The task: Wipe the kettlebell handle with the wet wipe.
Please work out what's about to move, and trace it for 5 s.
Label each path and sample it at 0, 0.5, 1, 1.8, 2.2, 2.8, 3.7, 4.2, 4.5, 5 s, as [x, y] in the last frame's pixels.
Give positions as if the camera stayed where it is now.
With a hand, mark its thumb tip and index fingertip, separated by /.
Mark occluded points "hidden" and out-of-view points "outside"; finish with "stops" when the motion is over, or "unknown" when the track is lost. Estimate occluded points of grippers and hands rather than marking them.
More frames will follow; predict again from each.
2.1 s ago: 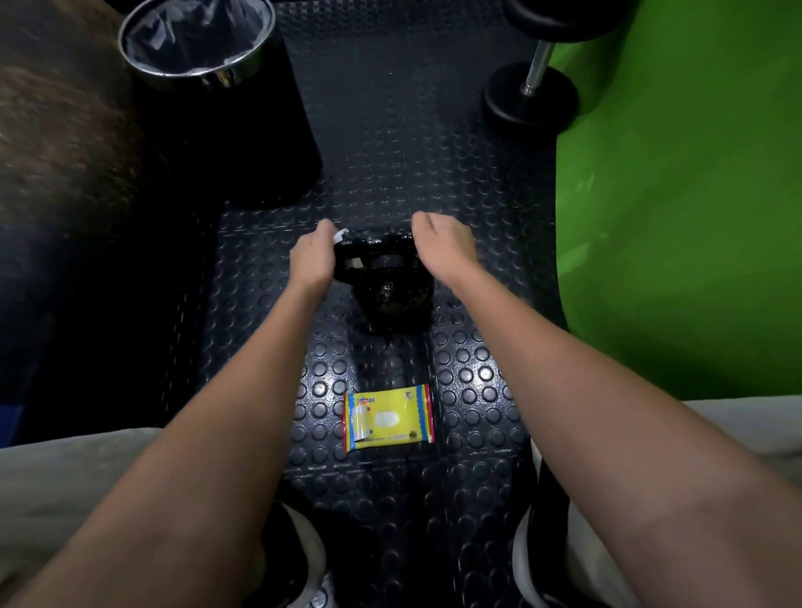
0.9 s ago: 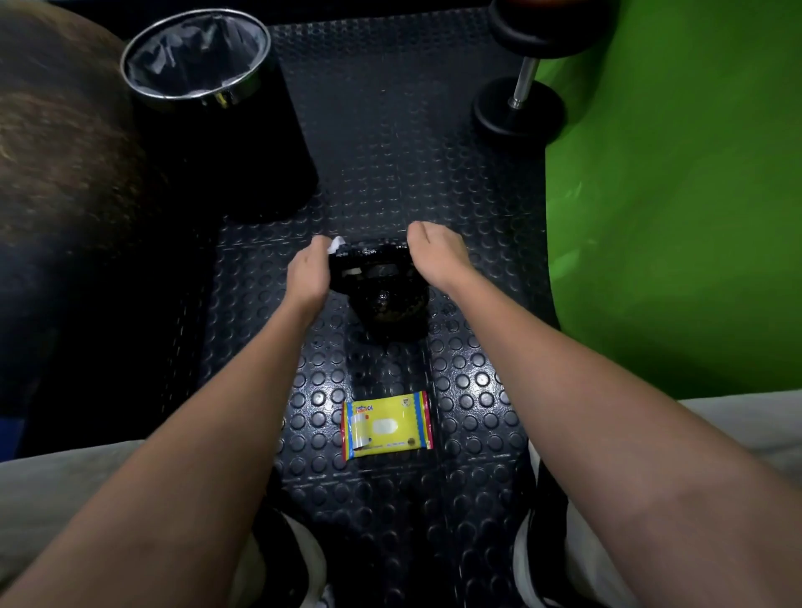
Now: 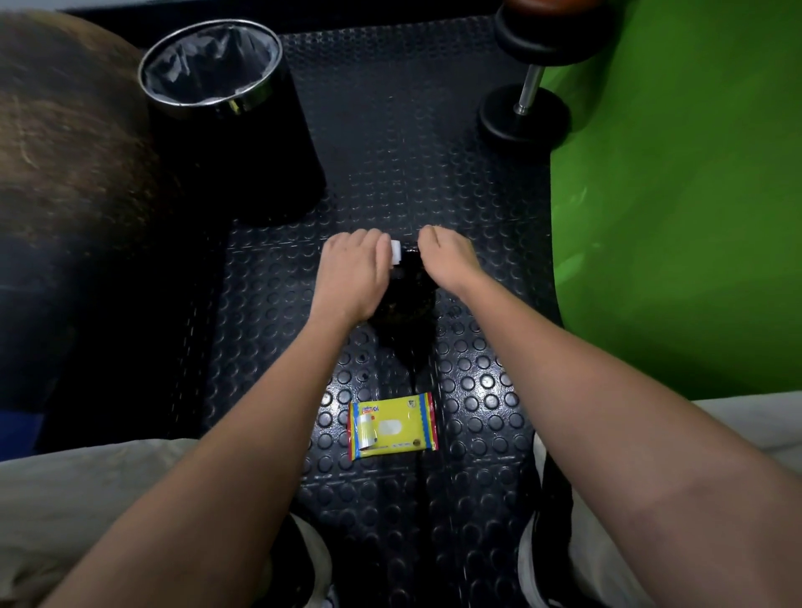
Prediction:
white wet wipe: [393, 252] [351, 247] [410, 247] [403, 249] [400, 249] [360, 245] [345, 243] [364, 247] [376, 250] [373, 246]
left hand: [378, 237]/[376, 261] [343, 243]/[358, 265] [409, 246]/[399, 255] [349, 238]/[356, 265] [396, 248]/[392, 250] [349, 236]/[355, 260] [333, 243]/[349, 259] [399, 241]/[390, 258] [364, 242]/[369, 254] [362, 219]/[362, 263]
right hand: [431, 227]/[425, 257] [434, 226]/[431, 256] [432, 229]/[421, 256] [426, 229]/[430, 257] [436, 232]/[426, 260] [438, 237]/[438, 258] [439, 233]/[435, 248] [443, 234]/[425, 256] [438, 232]/[423, 252] [447, 232]/[435, 244]

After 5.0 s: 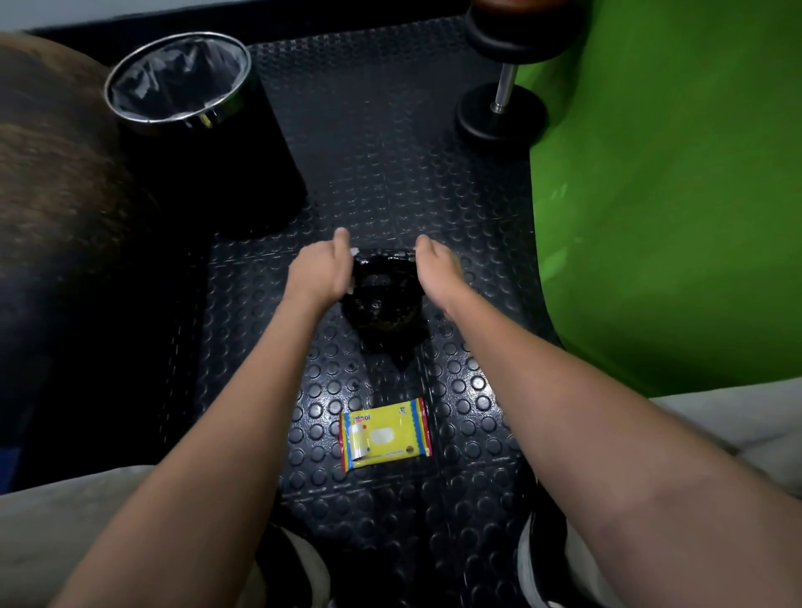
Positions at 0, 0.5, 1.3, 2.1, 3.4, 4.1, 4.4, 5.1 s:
white wet wipe: [352, 255] [389, 258] hidden [321, 255] [319, 255] [404, 256] [377, 252] [375, 258]
left hand: [339, 227]/[342, 272] [368, 246]/[371, 260] [369, 244]/[366, 254] [310, 253]/[330, 271] [308, 257]/[328, 272] [399, 258]/[391, 256] [384, 248]/[382, 251] [371, 236]/[370, 263]
right hand: [427, 236]/[416, 248] [422, 237]/[406, 261] [426, 240]/[410, 264] [420, 237]/[408, 251] [422, 235]/[411, 254] [425, 239]/[407, 264] [423, 238]/[406, 264] [425, 237]/[409, 256]

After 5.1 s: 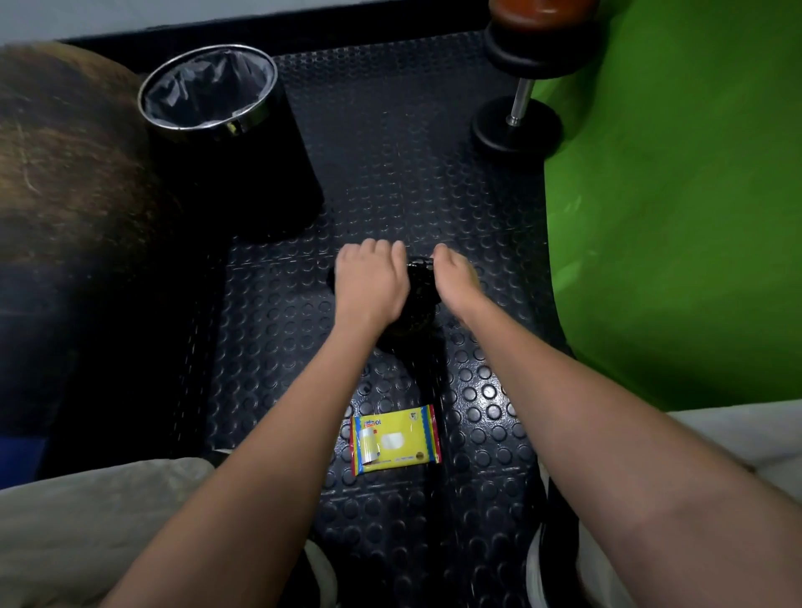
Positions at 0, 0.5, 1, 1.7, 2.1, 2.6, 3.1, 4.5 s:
white wet wipe: [392, 265] [390, 269] [387, 269] [383, 269] [339, 262] [356, 263] [375, 264] [347, 262]
left hand: [390, 243]/[386, 270] [383, 239]/[372, 279] [365, 244]/[362, 270] [367, 259]/[371, 268] [330, 259]/[349, 280] [425, 257]/[412, 269] [354, 254]/[362, 265] [330, 256]/[344, 277]

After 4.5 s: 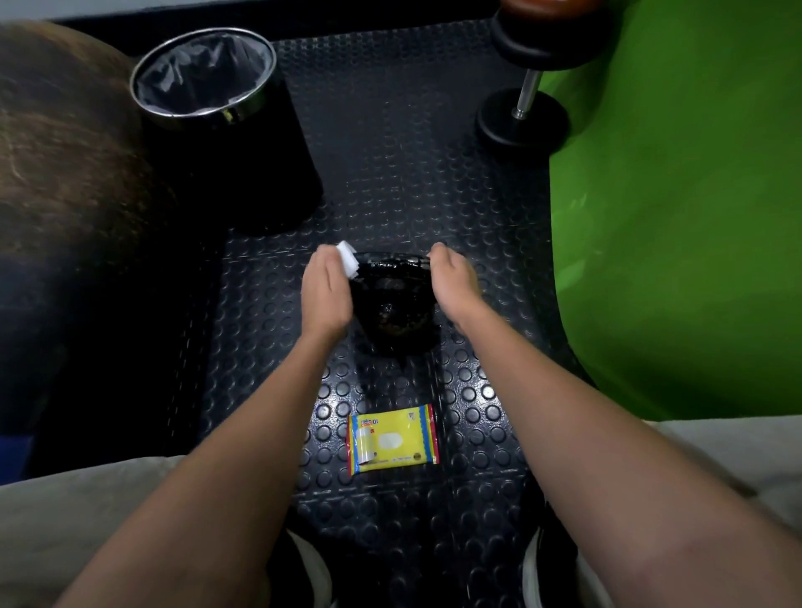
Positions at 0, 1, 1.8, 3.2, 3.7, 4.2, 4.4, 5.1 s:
white wet wipe: [347, 258] [408, 264] [333, 259] [387, 289] [379, 275] [370, 261] [344, 262] [373, 266]
left hand: [329, 252]/[344, 274] [394, 247]/[391, 264] [328, 267]/[352, 269] [392, 240]/[379, 262] [420, 255]/[410, 269] [361, 261]/[365, 255] [328, 260]/[343, 263] [382, 249]/[383, 260]

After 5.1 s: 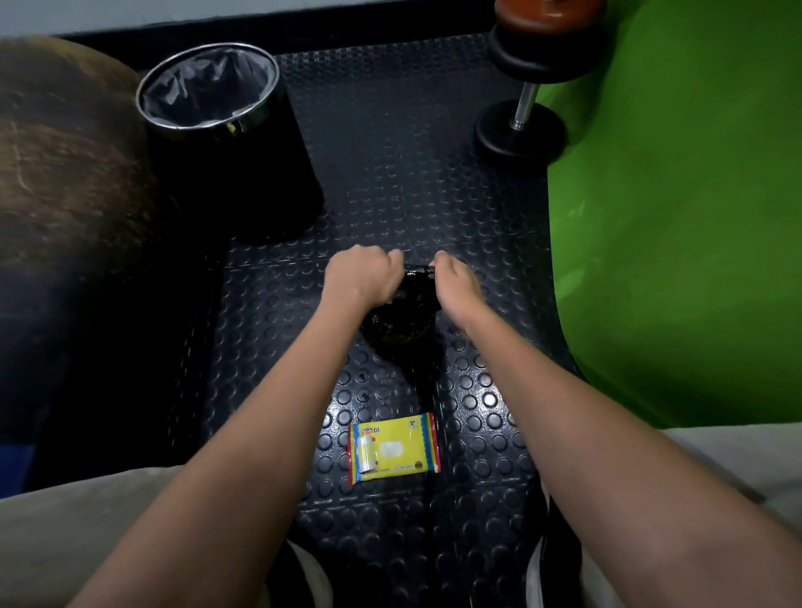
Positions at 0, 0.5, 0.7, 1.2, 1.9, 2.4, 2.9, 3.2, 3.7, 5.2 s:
white wet wipe: [374, 274] [395, 277] [370, 273] [332, 267] [404, 274] [330, 272] [382, 266] [420, 270] [329, 274] [360, 290]
left hand: [383, 257]/[383, 269] [385, 273]/[388, 266] [355, 271]/[361, 261] [324, 267]/[338, 285] [395, 272]/[395, 270] [318, 273]/[340, 279] [367, 250]/[370, 279] [410, 264]/[407, 275] [318, 273]/[333, 274] [372, 246]/[355, 276]

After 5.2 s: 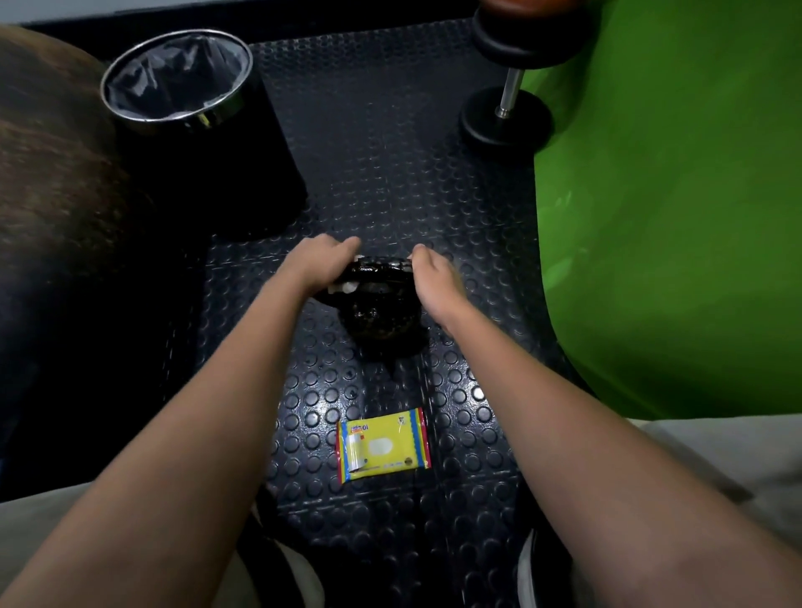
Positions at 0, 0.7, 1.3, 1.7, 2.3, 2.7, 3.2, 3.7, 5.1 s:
white wet wipe: [343, 287] [408, 268] [313, 266] [330, 255] [381, 267] [345, 260] [368, 264] [393, 268] [396, 256]
left hand: [354, 241]/[339, 273] [393, 256]/[391, 278] [305, 268]/[325, 275] [328, 255]/[342, 266] [367, 263]/[372, 261] [322, 256]/[339, 266] [320, 249]/[331, 277] [385, 264]/[384, 267] [390, 256]/[385, 272]

